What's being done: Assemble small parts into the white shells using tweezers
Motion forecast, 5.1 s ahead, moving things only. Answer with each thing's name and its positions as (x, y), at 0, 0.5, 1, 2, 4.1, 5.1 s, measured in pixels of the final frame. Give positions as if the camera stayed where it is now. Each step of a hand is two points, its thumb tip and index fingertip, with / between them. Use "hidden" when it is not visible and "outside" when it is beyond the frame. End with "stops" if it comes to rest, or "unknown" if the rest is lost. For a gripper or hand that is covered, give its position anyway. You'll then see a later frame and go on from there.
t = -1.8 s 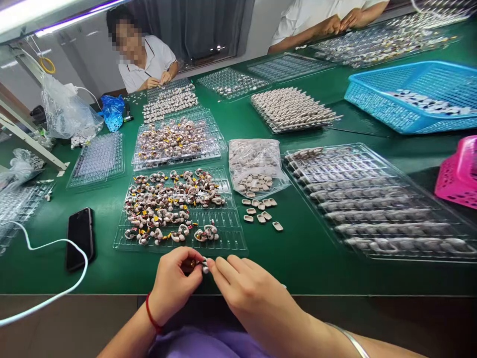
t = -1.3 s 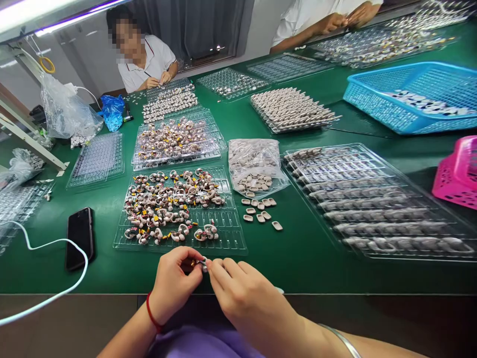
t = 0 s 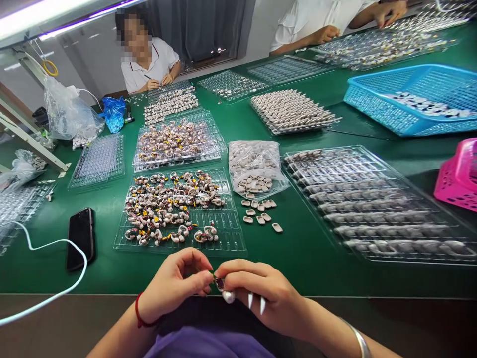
white-tipped metal tweezers: (256, 298) (264, 303) (258, 307) (261, 307) hidden hidden
left hand: (218, 278)/(211, 274) (221, 289)/(213, 285) (218, 286)/(212, 284) (228, 294)/(210, 283) unknown
right hand: (231, 283)/(224, 295) (234, 289)/(229, 301) (231, 291)/(227, 307) (232, 293)/(223, 299) unknown

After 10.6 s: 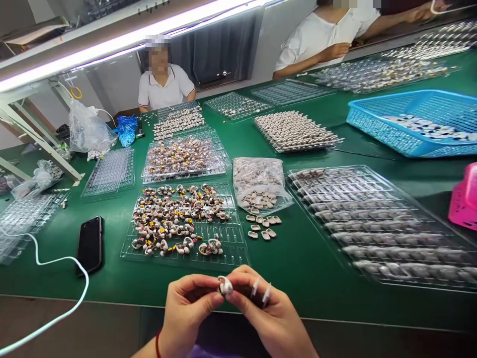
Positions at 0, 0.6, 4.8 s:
right hand: (226, 289)/(222, 291) (225, 300)/(227, 303) unknown

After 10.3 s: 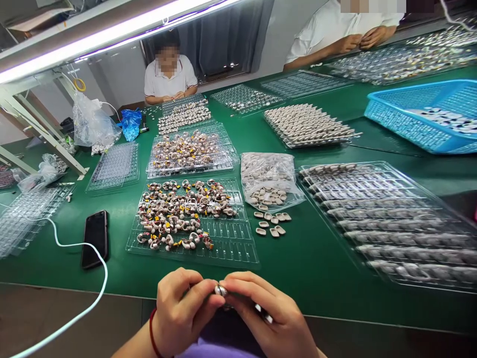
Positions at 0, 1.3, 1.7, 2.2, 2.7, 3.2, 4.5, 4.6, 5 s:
white-tipped metal tweezers: (263, 313) (259, 330) (259, 328) (260, 329) (263, 329) (261, 289) (244, 291) (243, 284) (246, 290)
white clip earbud shell with wiring: (221, 291) (222, 295) (222, 295) (221, 296) (220, 296) (216, 273) (214, 274) (216, 276) (221, 278)
left hand: (218, 297)/(218, 287) (218, 301)/(219, 291) (217, 294)/(221, 288) (217, 296)/(219, 292) (214, 292)/(222, 297) (216, 279)/(214, 274) (216, 283)/(214, 279) (214, 283)/(216, 278) (211, 283)/(225, 281)
right hand: (230, 292)/(221, 291) (244, 300)/(219, 289) (238, 297)/(220, 290) (236, 299)/(220, 295) (233, 297)/(218, 298) (228, 275)/(219, 269) (225, 277)/(217, 282) (226, 279)/(220, 287) (216, 286)/(221, 283)

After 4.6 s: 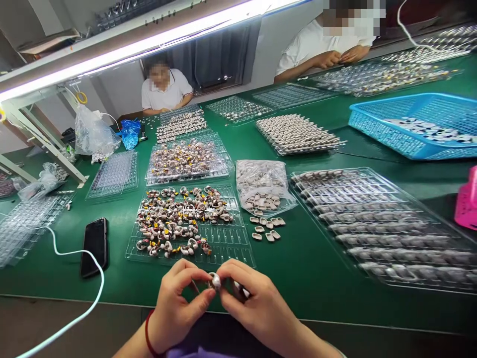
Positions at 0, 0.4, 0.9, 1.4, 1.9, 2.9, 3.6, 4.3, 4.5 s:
white-tipped metal tweezers: (241, 289) (244, 294) (243, 298) (233, 282) (228, 282) (227, 281) (233, 281) (223, 282) (225, 281)
left hand: (213, 289)/(215, 283) (210, 288)/(223, 286) (208, 293)/(220, 286) (206, 287)/(211, 281) (201, 284)/(209, 283) (202, 285)/(210, 286) (211, 288)/(210, 287) (203, 279)/(209, 278) (203, 279)/(210, 277)
right hand: (224, 285)/(219, 292) (214, 291)/(220, 288) (214, 293)/(217, 288) (205, 283)/(214, 290) (213, 282)/(215, 292) (209, 285)/(216, 294) (221, 284)/(216, 289) (229, 281)/(214, 283) (227, 281)/(216, 285)

